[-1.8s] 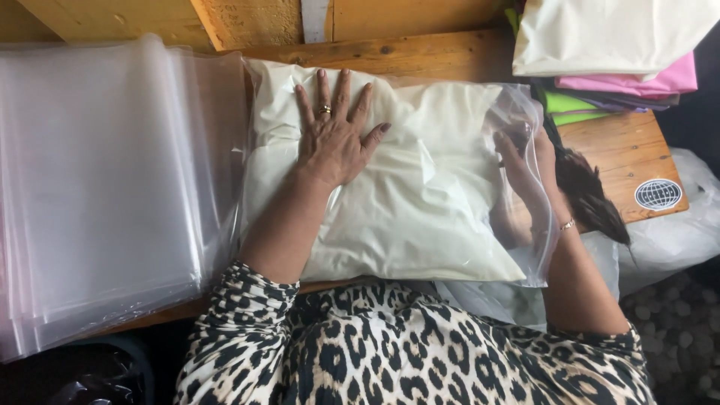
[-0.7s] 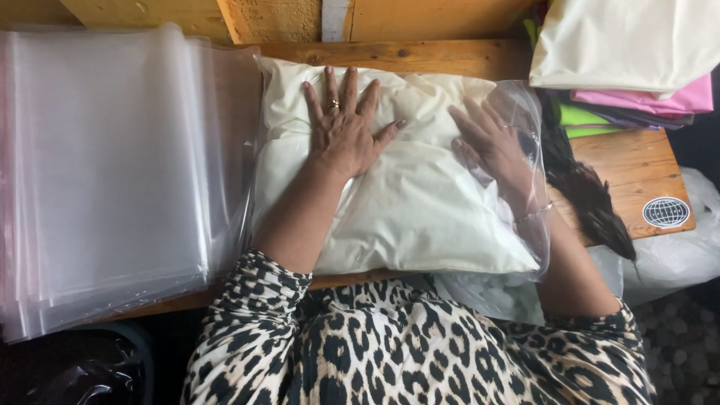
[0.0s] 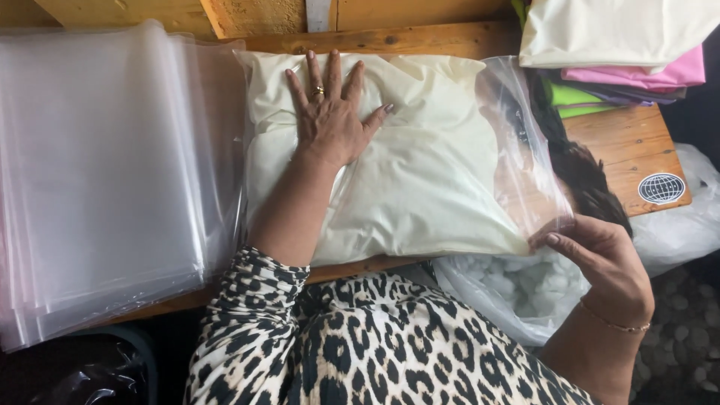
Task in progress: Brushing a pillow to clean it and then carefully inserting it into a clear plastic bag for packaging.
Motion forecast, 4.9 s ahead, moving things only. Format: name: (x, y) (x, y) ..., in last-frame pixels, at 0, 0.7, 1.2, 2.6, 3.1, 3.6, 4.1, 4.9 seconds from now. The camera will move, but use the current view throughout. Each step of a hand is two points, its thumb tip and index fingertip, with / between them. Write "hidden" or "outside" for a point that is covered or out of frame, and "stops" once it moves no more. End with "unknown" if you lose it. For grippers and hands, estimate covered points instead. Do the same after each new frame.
cream pillow: (377, 158) (370, 156) (372, 156) (367, 134) (374, 145) (381, 166) (382, 154) (391, 167)
clear plastic bag: (396, 158) (390, 158) (394, 157) (380, 133) (385, 144) (396, 165) (393, 154) (400, 167)
left hand: (389, 105)/(358, 60) (391, 104)/(362, 60) (392, 105)/(363, 59) (361, 131)/(333, 91) (370, 160)/(350, 120) (366, 103)/(341, 66) (363, 94)/(339, 61) (373, 129)/(354, 94)
right hand: (545, 236)/(538, 240) (535, 249)/(533, 243) (525, 242)/(549, 244) (389, 151)/(403, 103) (410, 183)/(413, 138) (384, 106)/(399, 61) (373, 99)/(387, 62) (381, 137)/(394, 98)

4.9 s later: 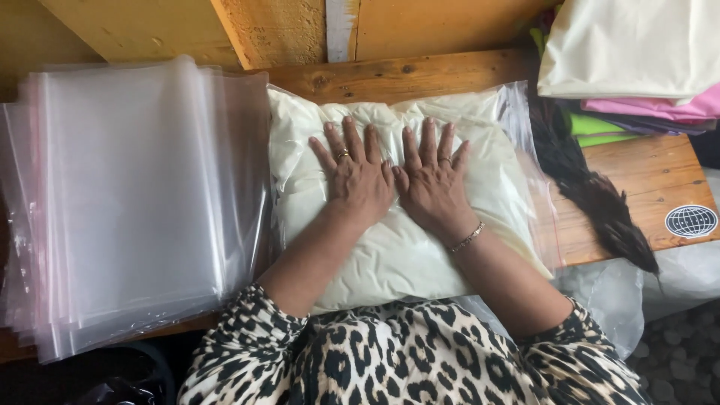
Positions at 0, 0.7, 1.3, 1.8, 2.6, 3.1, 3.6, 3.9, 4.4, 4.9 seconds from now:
cream pillow: (401, 197) (398, 189) (400, 187) (404, 179) (407, 191) (403, 188) (406, 189) (411, 182) (412, 177) (404, 181)
clear plastic bag: (409, 197) (407, 189) (409, 187) (411, 179) (413, 190) (407, 187) (409, 189) (414, 182) (413, 177) (405, 181)
left hand: (384, 160)/(367, 126) (383, 140)/(363, 105) (364, 121)/(350, 91) (360, 123)/(339, 91) (375, 145)/(350, 112) (370, 137)/(348, 103) (410, 204)/(375, 149) (406, 219)/(375, 166) (413, 218)/(385, 165) (441, 227)/(415, 168)
right hand: (391, 168)/(406, 130) (390, 145)/(404, 107) (392, 136)/(405, 97) (391, 130)/(407, 93) (394, 146)/(409, 110) (400, 144)/(413, 106) (388, 240)/(395, 179) (384, 227)/(389, 179) (386, 229)/(394, 177) (451, 204)/(485, 162)

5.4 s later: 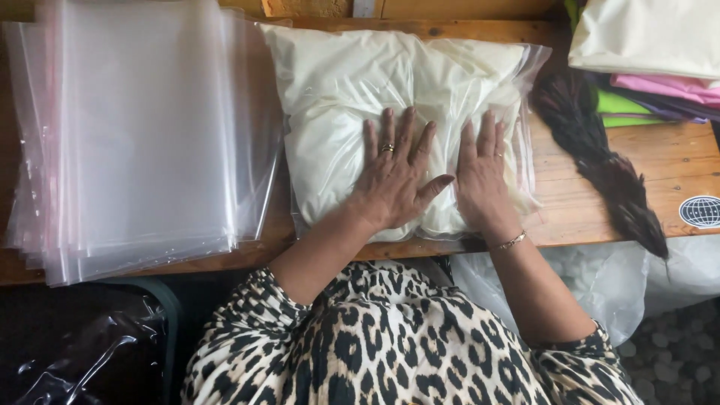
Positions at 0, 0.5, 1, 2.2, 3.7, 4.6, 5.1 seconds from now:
cream pillow: (403, 133) (402, 136) (415, 165) (417, 165) (416, 163) (400, 164) (397, 160)
clear plastic bag: (408, 133) (413, 137) (431, 166) (422, 167) (426, 164) (411, 165) (411, 162)
left hand: (452, 179)/(431, 121) (444, 184)/(423, 137) (451, 225)/(435, 162) (480, 149)/(467, 99) (487, 155)/(484, 104) (423, 103)/(396, 64) (423, 99)/(394, 63)
right hand: (445, 168)/(465, 120) (531, 142)/(551, 127) (607, 207)/(631, 174) (534, 152)/(540, 140) (591, 119)/(593, 93) (475, 120)/(491, 89) (469, 116)/(487, 88)

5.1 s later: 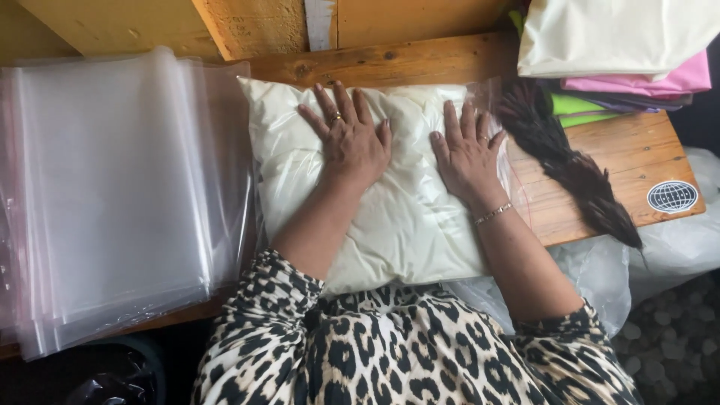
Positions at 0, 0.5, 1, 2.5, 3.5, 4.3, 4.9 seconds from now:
cream pillow: (369, 183) (371, 186) (379, 183) (367, 141) (384, 184) (376, 166) (381, 173)
clear plastic bag: (382, 183) (383, 186) (387, 183) (375, 141) (390, 184) (384, 167) (388, 173)
left hand: (385, 124)/(353, 92) (364, 125)/(348, 90) (346, 127)/(332, 99) (373, 123)/(355, 80) (385, 183)/(368, 144) (365, 116)/(339, 80) (370, 123)/(344, 89)
right hand: (432, 133)/(447, 105) (434, 142)/(453, 95) (475, 112)/(475, 115) (402, 127)/(421, 86) (436, 187)/(447, 147) (391, 123)/(414, 86) (394, 129)/(415, 94)

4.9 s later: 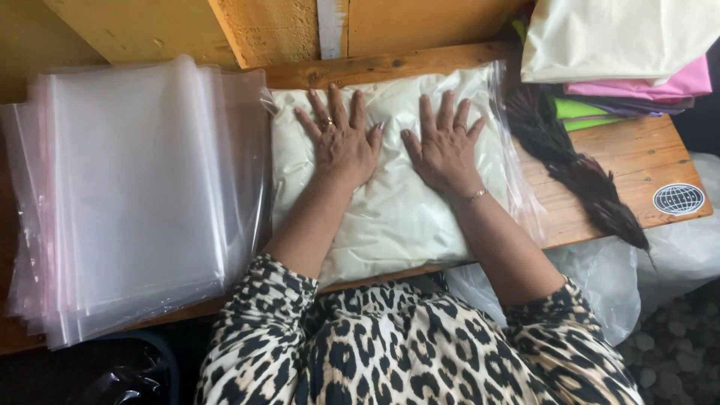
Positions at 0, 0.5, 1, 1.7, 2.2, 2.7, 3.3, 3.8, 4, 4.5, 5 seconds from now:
cream pillow: (390, 174) (388, 172) (389, 173) (391, 182) (384, 179) (369, 166) (371, 177) (359, 161) (355, 163) (355, 164) (345, 164)
clear plastic bag: (397, 174) (396, 172) (397, 173) (400, 182) (392, 179) (377, 167) (384, 178) (375, 168) (372, 169) (374, 170) (365, 169)
left hand: (380, 126)/(355, 94) (384, 124)/(356, 92) (384, 124)/(356, 92) (388, 137)/(363, 105) (383, 134)/(364, 101) (362, 202)/(364, 145) (477, 173)/(463, 129) (486, 179)/(471, 139) (487, 168)/(470, 128) (482, 183)/(480, 135) (474, 178)/(475, 131)
right hand: (403, 131)/(424, 99) (401, 131)/(421, 98) (401, 130)/(421, 97) (406, 147)/(427, 112) (479, 142)/(502, 110) (499, 206)/(507, 201) (515, 247)/(492, 235) (443, 230)/(439, 233) (433, 232)/(423, 211) (489, 170)/(481, 135) (444, 168)/(440, 120)

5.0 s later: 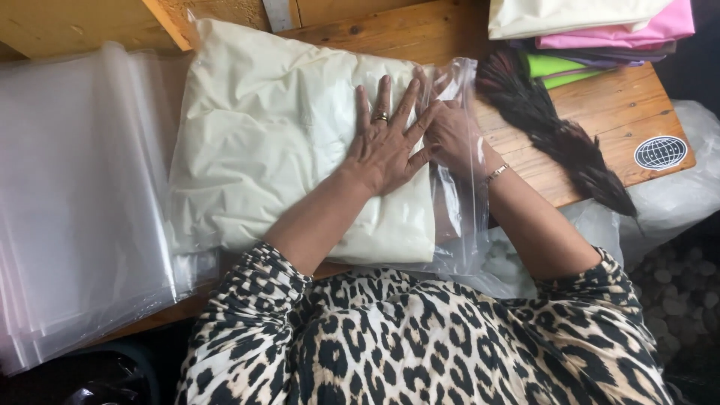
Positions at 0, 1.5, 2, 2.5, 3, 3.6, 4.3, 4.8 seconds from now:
cream pillow: (306, 146) (297, 141) (304, 142) (302, 141) (300, 147) (307, 154) (321, 168) (312, 166)
clear plastic bag: (328, 150) (320, 144) (322, 144) (322, 144) (323, 150) (331, 154) (338, 165) (331, 163)
left hand: (442, 151)/(441, 99) (441, 146)/(429, 98) (438, 149)/(423, 97) (443, 153)/(423, 100) (412, 110)/(415, 84) (324, 76)/(293, 63) (402, 127)/(404, 84) (406, 132)/(401, 86)
right hand: (414, 141)/(405, 89) (427, 232)/(424, 233) (482, 241)/(458, 247) (496, 210)/(495, 197) (388, 187)/(412, 140) (390, 190)/(408, 144) (406, 201)/(415, 148) (409, 193)/(427, 137)

